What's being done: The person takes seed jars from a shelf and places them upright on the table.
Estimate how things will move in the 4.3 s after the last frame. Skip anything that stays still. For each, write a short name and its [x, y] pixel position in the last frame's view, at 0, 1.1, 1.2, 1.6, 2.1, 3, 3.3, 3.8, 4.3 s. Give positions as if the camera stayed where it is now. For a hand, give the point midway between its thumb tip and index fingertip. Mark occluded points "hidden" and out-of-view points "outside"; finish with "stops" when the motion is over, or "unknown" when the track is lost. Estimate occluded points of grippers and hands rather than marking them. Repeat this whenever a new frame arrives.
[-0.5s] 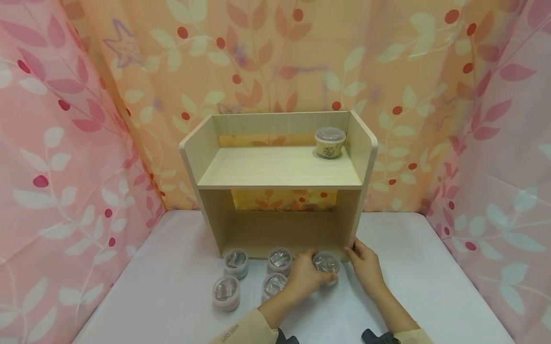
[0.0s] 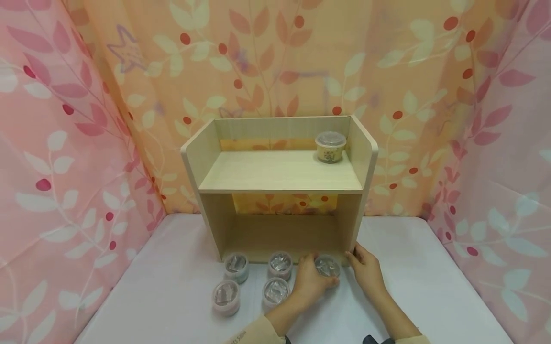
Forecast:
left hand: [327, 269] [329, 178] [327, 159] [328, 119] [328, 126] [332, 139] [334, 140] [333, 139] [322, 133]

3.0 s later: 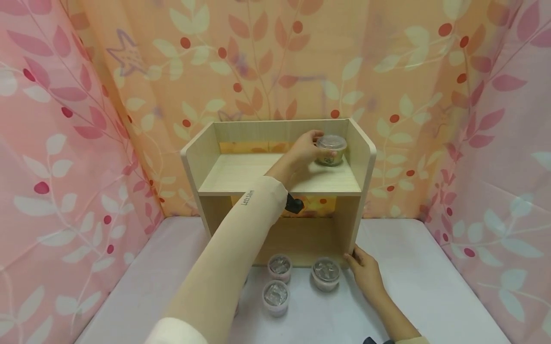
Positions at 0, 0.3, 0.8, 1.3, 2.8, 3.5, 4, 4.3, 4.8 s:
lidded seed jar with yellow label: [331, 149] [332, 150] [331, 151] [322, 145] [327, 225] [327, 274] [329, 292] [328, 297] [327, 302]
left hand: [330, 142] [332, 143] [332, 141] [321, 136] [323, 221] [325, 273] [328, 292] [328, 298] [327, 302]

